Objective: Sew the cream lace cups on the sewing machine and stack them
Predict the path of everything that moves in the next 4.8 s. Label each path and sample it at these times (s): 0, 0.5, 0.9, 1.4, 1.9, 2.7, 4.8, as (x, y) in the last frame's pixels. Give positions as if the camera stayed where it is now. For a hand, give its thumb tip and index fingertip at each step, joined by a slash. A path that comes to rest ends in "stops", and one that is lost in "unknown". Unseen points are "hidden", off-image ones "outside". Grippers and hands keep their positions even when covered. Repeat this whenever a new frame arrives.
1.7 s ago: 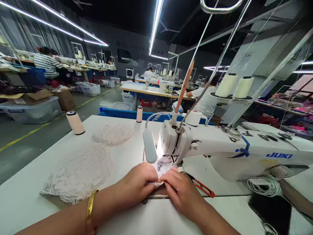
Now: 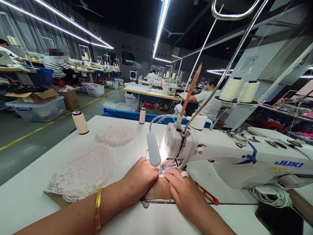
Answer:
cream lace cup: (161, 170) (162, 169) (155, 196) (161, 193) (163, 190) (163, 181) hidden
left hand: (155, 173)/(155, 182) (155, 173)/(155, 179) (156, 175)/(150, 183) (157, 189)/(155, 198) (159, 184)/(156, 193) (156, 194)/(155, 203) unknown
right hand: (176, 183)/(162, 178) (175, 182)/(162, 175) (168, 189)/(156, 187) (173, 193)/(163, 196) (176, 188)/(167, 192) (174, 194)/(164, 197) unknown

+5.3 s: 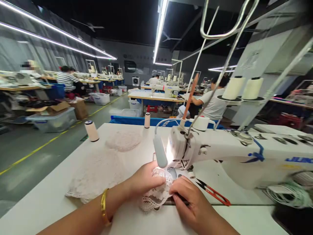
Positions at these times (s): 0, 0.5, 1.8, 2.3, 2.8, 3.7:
cream lace cup: (157, 189) (163, 190) (164, 192) (166, 192) (167, 192) (168, 184)
left hand: (164, 181)/(164, 176) (169, 183)/(164, 179) (174, 189)/(169, 190) unknown
right hand: (177, 191)/(173, 198) (174, 190)/(175, 188) (178, 187)/(176, 195) unknown

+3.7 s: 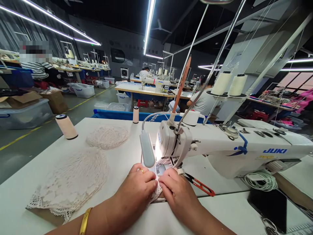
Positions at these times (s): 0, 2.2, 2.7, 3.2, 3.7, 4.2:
cream lace cup: (156, 186) (154, 179) (153, 171) (154, 176) (155, 175) (156, 173)
left hand: (152, 183)/(153, 192) (153, 184)/(152, 186) (155, 173)/(155, 179) (149, 184)/(150, 194) (152, 179)/(152, 189) (151, 180)/(150, 188)
right hand: (165, 181)/(161, 189) (161, 180)/(159, 181) (162, 170)/(160, 178) (164, 183)/(158, 187) (167, 179)/(159, 181) (168, 177)/(160, 179)

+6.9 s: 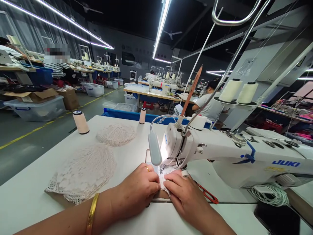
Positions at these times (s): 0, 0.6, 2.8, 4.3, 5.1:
cream lace cup: (165, 180) (164, 175) (114, 135) stops
cream lace cup: (83, 171) (83, 171) (83, 171) (150, 211) (165, 219)
left hand: (155, 189)/(157, 194) (155, 182)/(158, 187) (110, 125)/(106, 124) (148, 202)/(149, 187) (171, 210)/(159, 199)

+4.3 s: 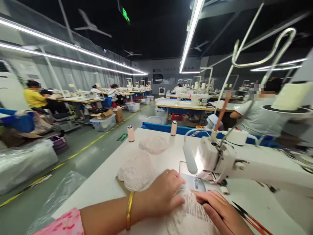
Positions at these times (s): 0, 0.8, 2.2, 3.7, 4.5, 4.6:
cream lace cup: (188, 214) (203, 218) (199, 217) (202, 217) (203, 212) (203, 208)
left hand: (185, 208)/(185, 194) (210, 218)/(197, 206) (202, 203)/(200, 200) (193, 194)/(196, 198) (195, 203)/(195, 201) (196, 224)/(194, 208)
right hand: (201, 205)/(193, 199) (208, 213)/(213, 224) (204, 200)/(204, 206) (209, 195)/(205, 201) (211, 196)/(201, 192) (209, 199)/(202, 193)

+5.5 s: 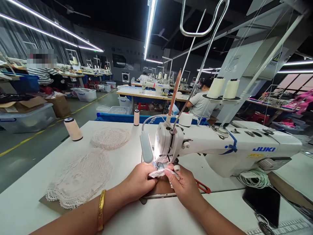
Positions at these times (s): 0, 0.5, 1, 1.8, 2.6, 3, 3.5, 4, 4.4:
cream lace cup: (162, 173) (161, 176) (160, 179) (162, 176) (158, 174) (160, 179) (160, 175) (159, 172) (158, 169)
left hand: (154, 180)/(152, 183) (159, 186)/(152, 184) (157, 188)/(155, 198) (159, 175)/(154, 184) (157, 179)/(152, 187) (156, 188)/(155, 197) (153, 183)/(156, 190) (151, 177)/(154, 185) (152, 171)/(151, 179)
right hand: (168, 169)/(167, 176) (167, 168)/(171, 180) (162, 186)/(170, 196) (160, 186)/(161, 180) (166, 173)/(163, 180) (171, 193)/(164, 197) (171, 186)/(162, 190) (169, 182)/(161, 186) (168, 178)/(159, 178)

